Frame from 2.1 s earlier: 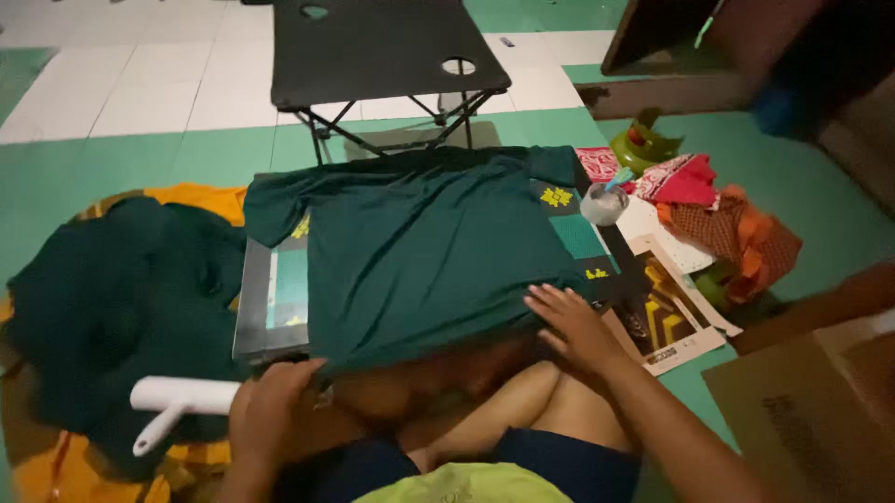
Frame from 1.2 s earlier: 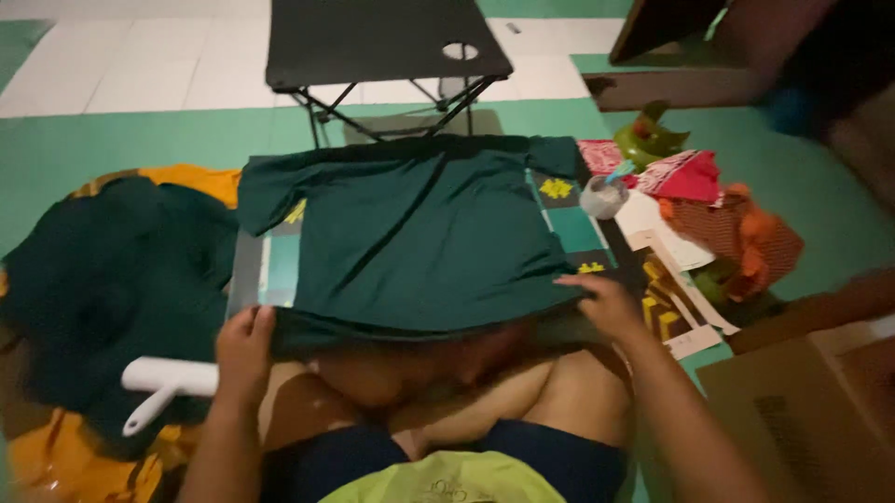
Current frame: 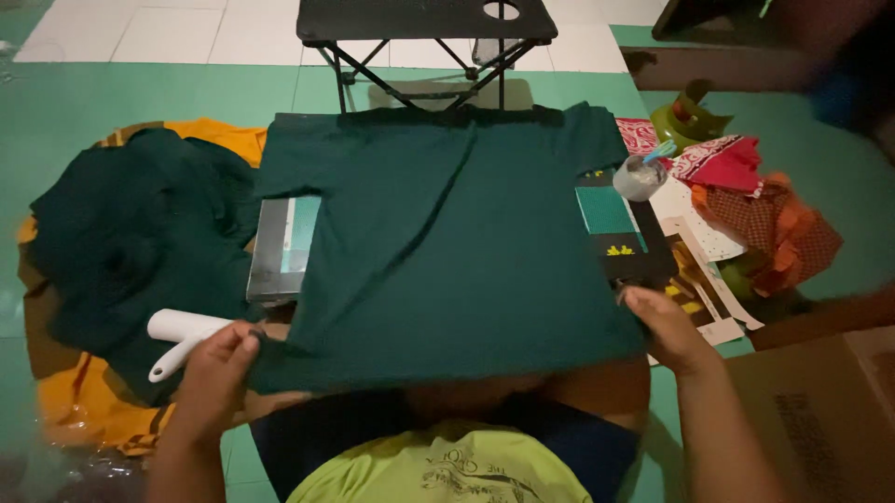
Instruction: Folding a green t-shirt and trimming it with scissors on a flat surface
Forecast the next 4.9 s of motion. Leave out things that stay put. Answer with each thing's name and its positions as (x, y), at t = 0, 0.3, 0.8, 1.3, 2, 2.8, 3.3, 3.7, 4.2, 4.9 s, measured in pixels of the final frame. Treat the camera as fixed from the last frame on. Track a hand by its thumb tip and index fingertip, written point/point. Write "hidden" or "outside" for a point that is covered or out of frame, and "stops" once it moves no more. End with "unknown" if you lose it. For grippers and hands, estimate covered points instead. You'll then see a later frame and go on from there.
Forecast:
dark green t-shirt: (447, 245) (442, 267) (437, 231) (434, 199) (437, 195) (433, 193) (432, 195) (431, 186) (434, 176) (441, 191)
left hand: (256, 332)/(269, 351) (254, 366)/(254, 386) (239, 241)/(241, 244) (291, 124)/(287, 131) (306, 107)/(308, 114) (324, 129)/(313, 126) (311, 152)/(298, 141) (303, 110)/(294, 108) (321, 172)/(287, 164) (308, 247)/(296, 228)
right hand: (627, 294)/(621, 309) (618, 326)/(619, 346) (622, 220)/(616, 218) (576, 118)/(573, 123) (566, 126)/(561, 114) (536, 135)/(544, 129) (562, 144)/(565, 135) (568, 119)/(568, 114) (571, 167)/(587, 157) (589, 228)/(593, 220)

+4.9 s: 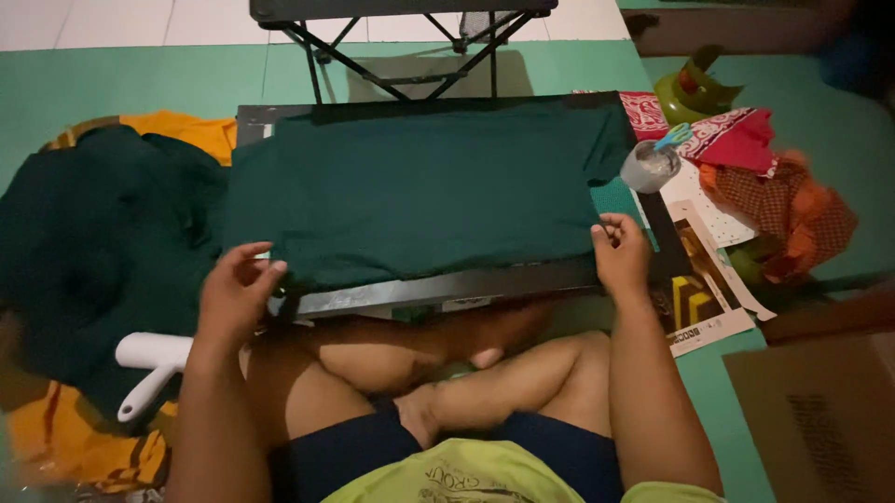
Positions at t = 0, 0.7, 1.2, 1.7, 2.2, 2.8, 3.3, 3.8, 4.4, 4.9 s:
small grey cup: (650, 166) (650, 166) (643, 162) (643, 160) (646, 206) (656, 207) stops
blue-handled scissors: (670, 140) (670, 140) (667, 136) (667, 139) (673, 181) stops
left hand: (282, 268)/(268, 246) (271, 301)/(264, 274) (351, 223)/(348, 196) (350, 226)/(298, 197) (349, 220)/(299, 194) (409, 162)/(391, 138) (372, 148)/(346, 122) (281, 135)/(261, 122) (232, 129)/(217, 141) (311, 111)/(289, 100)
right hand: (597, 227)/(601, 218) (597, 241)/(601, 230) (651, 165)/(672, 141) (620, 161)/(684, 117) (626, 215)/(684, 162) (416, 178)/(405, 147) (486, 138)/(500, 108) (569, 118)/(580, 102) (570, 118)/(599, 101) (549, 107)/(562, 82)

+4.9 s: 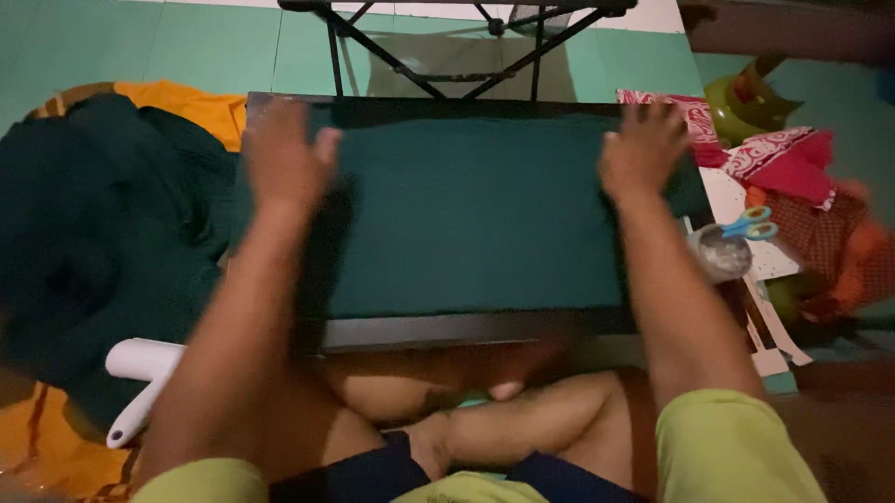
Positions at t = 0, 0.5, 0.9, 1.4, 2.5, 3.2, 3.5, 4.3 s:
dark green t-shirt: (468, 212) (466, 217) (466, 215) (458, 215) (452, 225) (444, 222) (446, 219) (466, 221)
left hand: (337, 126)/(311, 109) (336, 148)/(296, 128) (303, 111)/(294, 112) (299, 105)/(282, 89) (287, 144)/(275, 142) (282, 131)/(270, 131) (278, 119)/(266, 123) (301, 263)/(277, 251)
right hand: (611, 133)/(630, 105) (599, 152)/(611, 137) (612, 124)/(622, 119) (625, 121)/(630, 111) (613, 125)/(618, 125) (612, 131)/(615, 127) (616, 123)/(621, 122) (626, 240)/(642, 225)

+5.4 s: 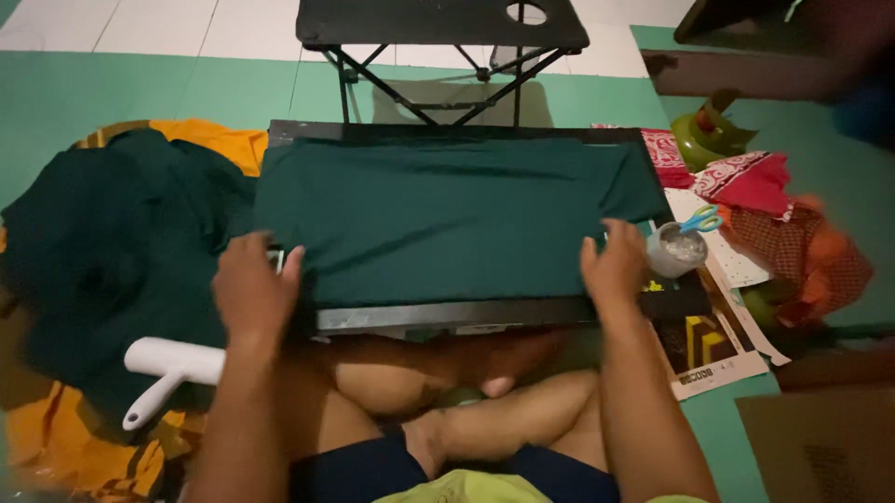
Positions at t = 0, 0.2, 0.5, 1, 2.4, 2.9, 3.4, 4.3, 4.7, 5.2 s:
left hand: (296, 250)/(270, 243) (415, 216)/(405, 194) (395, 213)/(366, 189) (309, 210)/(292, 187) (318, 141)/(310, 136) (359, 135)/(334, 117) (375, 191)/(355, 162) (339, 277)/(321, 243) (426, 242)/(416, 209) (364, 246)/(337, 218)
right hand: (590, 240)/(603, 223) (468, 224)/(467, 206) (461, 232)/(470, 197) (533, 232)/(550, 201) (568, 146)/(572, 143) (496, 159)/(491, 148) (520, 184)/(537, 159) (524, 249)/(540, 217) (447, 251)/(449, 216) (548, 241)/(568, 213)

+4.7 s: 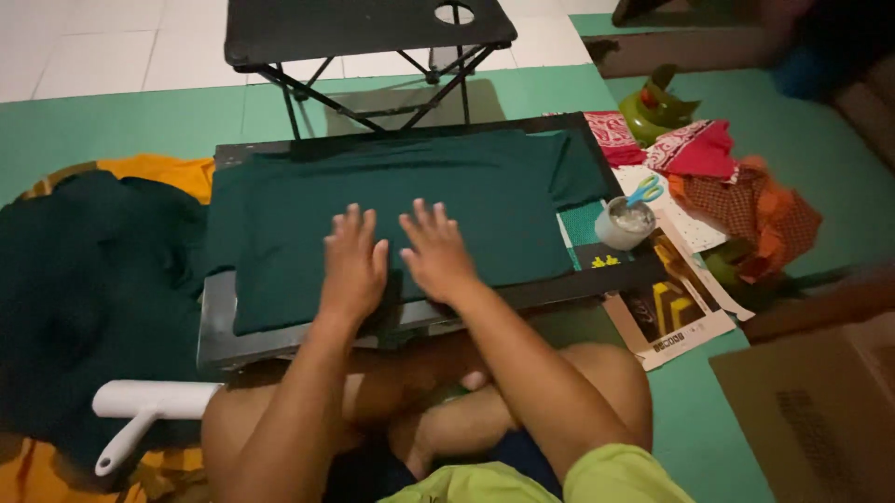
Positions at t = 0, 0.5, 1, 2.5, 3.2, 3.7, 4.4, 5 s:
left hand: (383, 246)/(369, 215) (323, 258)/(293, 234) (389, 238)/(384, 214) (317, 255)/(285, 229) (398, 244)/(379, 216) (298, 272)/(263, 250) (293, 283)/(261, 258) (291, 283)/(258, 258)
right hand: (405, 252)/(403, 218) (504, 231)/(520, 202) (402, 269)/(387, 233) (501, 231)/(514, 200) (419, 244)/(422, 210) (495, 235)/(506, 202) stops

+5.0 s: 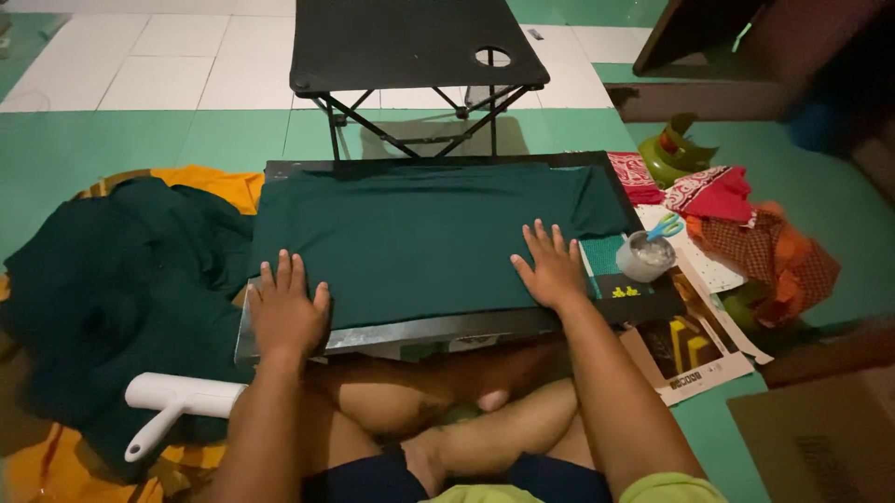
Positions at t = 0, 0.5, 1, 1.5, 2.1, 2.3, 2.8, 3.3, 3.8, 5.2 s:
dark green t-shirt: (424, 243) (424, 243) (424, 243) (427, 250) (417, 239) (396, 229) (345, 240) (344, 244) (336, 239) (424, 243)
left hand: (323, 287)/(295, 262) (324, 285)/(298, 260) (370, 273)/(362, 239) (589, 296)/(582, 277) (569, 276)/(571, 267) (513, 258)/(514, 249) (301, 290)/(297, 283) (283, 296)/(273, 283) (304, 274)/(299, 242) (424, 307)/(422, 273)
right hand: (513, 257)/(526, 230) (516, 256)/(528, 227) (554, 203)/(557, 190) (543, 170)/(552, 162) (532, 150)/(537, 144) (480, 135)/(484, 123) (309, 140)/(314, 127) (312, 172)/(316, 160) (303, 156)/(303, 148) (653, 234)/(659, 218)

